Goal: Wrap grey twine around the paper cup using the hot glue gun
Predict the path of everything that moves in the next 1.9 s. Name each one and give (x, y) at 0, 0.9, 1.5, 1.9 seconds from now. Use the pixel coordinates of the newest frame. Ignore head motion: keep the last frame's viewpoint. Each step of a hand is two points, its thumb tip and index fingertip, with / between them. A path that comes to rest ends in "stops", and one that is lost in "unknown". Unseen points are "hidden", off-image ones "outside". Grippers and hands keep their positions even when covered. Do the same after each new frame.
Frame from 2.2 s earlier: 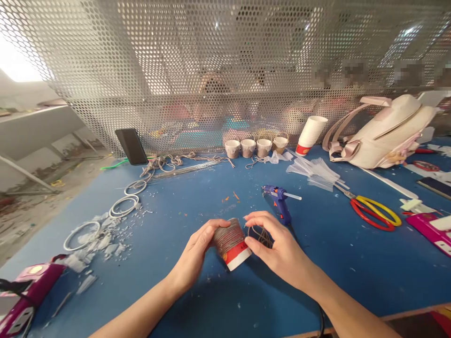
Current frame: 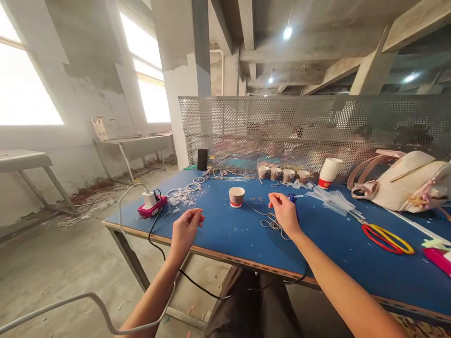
left hand: (201, 213)/(203, 214) (191, 195)/(182, 203) unknown
right hand: (268, 194)/(267, 199) (194, 184)/(195, 183) unknown

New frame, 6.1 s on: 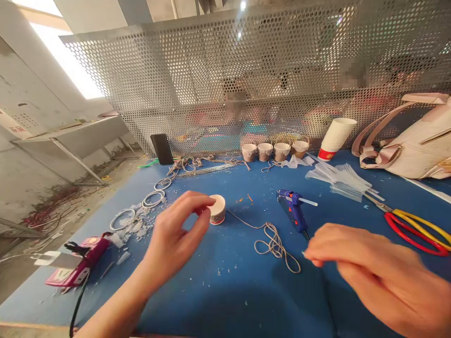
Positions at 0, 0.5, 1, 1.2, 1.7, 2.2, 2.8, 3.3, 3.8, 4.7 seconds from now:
twine-wrapped red and white paper cup: (216, 209) (217, 205) (240, 204) (257, 218) (258, 226) (262, 233) (248, 218) (243, 213) stops
blue-purple hot glue gun: (293, 207) (294, 202) (299, 197) (305, 199) (286, 224) (285, 225) (299, 226) (288, 234) (286, 236) (282, 243)
left hand: (197, 224)/(205, 217) (222, 210)/(222, 209) (228, 208)/(232, 210) (242, 217)/(247, 220) (256, 235)/(251, 229) (261, 238)/(255, 236) (244, 224)/(240, 226) (239, 223)/(234, 221) stops

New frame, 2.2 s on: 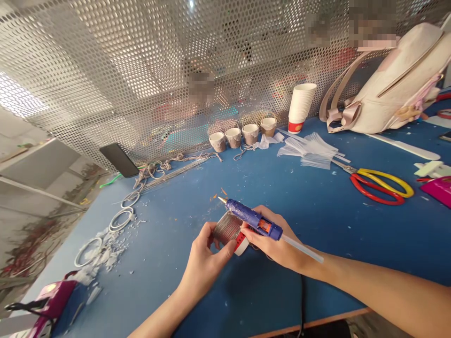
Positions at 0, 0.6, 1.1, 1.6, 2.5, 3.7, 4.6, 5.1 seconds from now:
twine-wrapped red and white paper cup: (231, 234) (216, 221) (211, 216) (213, 218) (213, 218) (212, 219) (208, 217) (212, 220)
blue-purple hot glue gun: (253, 220) (263, 221) (255, 232) (254, 233) (251, 242) (258, 228) (270, 194) (268, 190)
left hand: (233, 238)/(227, 238) (214, 229)/(210, 231) (210, 228)/(205, 227) (212, 230)/(206, 228) (210, 231)/(205, 230) (210, 231)/(205, 229) (207, 225)/(200, 223) (213, 227)/(208, 225)
right hand: (245, 230)/(248, 227) (250, 231)/(251, 232) (249, 238)/(250, 246) (247, 242)/(253, 250) (248, 248)/(250, 251) (250, 236)/(258, 248) (260, 201)/(265, 215) (271, 199)/(279, 198)

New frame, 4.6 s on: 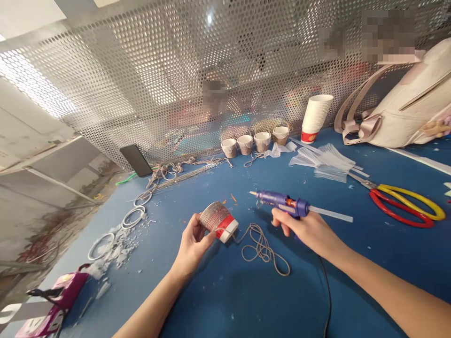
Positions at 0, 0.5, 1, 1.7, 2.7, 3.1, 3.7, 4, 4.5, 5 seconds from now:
twine-wrapped red and white paper cup: (219, 222) (223, 225) (231, 233) (236, 241) (239, 247) (239, 247) (240, 248) (239, 249) stops
length of grey twine: (262, 248) (262, 248) (256, 251) (259, 262) (264, 257) (264, 257) (264, 258) (264, 264) (265, 266) (268, 266)
left hand: (218, 229)/(210, 227) (223, 233)/(218, 229) (228, 246)/(222, 246) (232, 254)/(228, 250) (238, 256)/(230, 254) (236, 256)/(230, 254) (235, 256)/(229, 256) (234, 257)/(231, 255) (232, 258)/(229, 255) (222, 245)/(222, 260)
right hand: (272, 210)/(277, 225) (283, 208)/(292, 208) (247, 247)/(249, 250) (260, 261)/(258, 259) (252, 253)/(255, 261) (254, 256)/(259, 262) (254, 256)/(260, 261) stops

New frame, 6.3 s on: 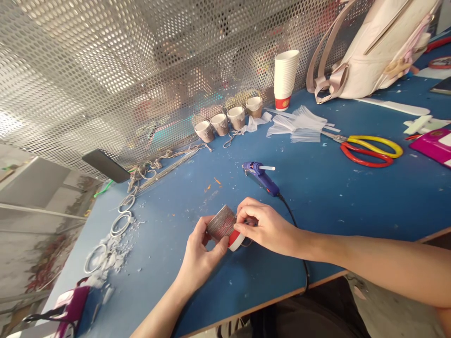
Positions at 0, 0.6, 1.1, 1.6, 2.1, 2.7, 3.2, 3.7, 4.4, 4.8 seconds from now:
twine-wrapped red and white paper cup: (225, 228) (219, 220) (213, 217) (215, 217) (210, 214) (209, 215) stops
length of grey twine: (247, 237) (244, 229) (249, 227) stops
blue-purple hot glue gun: (261, 177) (261, 177) (261, 177) (258, 173) (252, 209) (249, 216) (250, 215) (253, 207) (254, 205) (259, 180)
left hand: (227, 235)/(223, 225) (219, 233)/(211, 222) (213, 227)/(204, 220) (214, 229)/(206, 220) (211, 226)/(205, 218) (211, 226)/(206, 219) (211, 228)/(203, 219) (212, 229)/(202, 220) (207, 227)/(198, 221) (203, 230)/(196, 221)
right hand: (236, 226)/(243, 232) (242, 224)/(239, 219) (267, 228)/(276, 233) (253, 182)/(253, 179) (249, 218)/(257, 222) (247, 224)/(258, 230) (248, 221)/(263, 229) (249, 219)/(260, 227) (250, 214)/(259, 226) (253, 187)/(260, 200)

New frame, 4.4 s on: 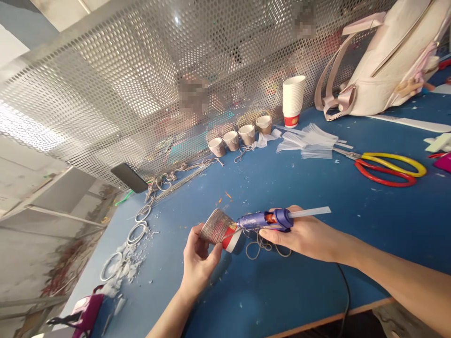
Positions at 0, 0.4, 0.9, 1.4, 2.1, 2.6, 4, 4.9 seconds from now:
twine-wrapped red and white paper cup: (221, 231) (220, 231) (223, 234) (232, 238) (234, 241) (235, 241) (239, 245) (236, 246)
blue-purple hot glue gun: (266, 221) (271, 196) (274, 195) (277, 199) stops
left hand: (220, 241)/(210, 234) (216, 243)/(208, 233) (220, 247)/(211, 237) (229, 255)/(220, 245) (233, 254)/(229, 243) (234, 255)/(230, 246) (236, 255)/(230, 250) (225, 253)/(222, 256)
right hand: (263, 230)/(272, 244) (265, 202)/(272, 216) (273, 205)/(280, 199) (258, 254)/(241, 227) (255, 250)/(252, 258) (254, 247)/(255, 255) (251, 243)/(256, 249) (252, 244)/(256, 251)

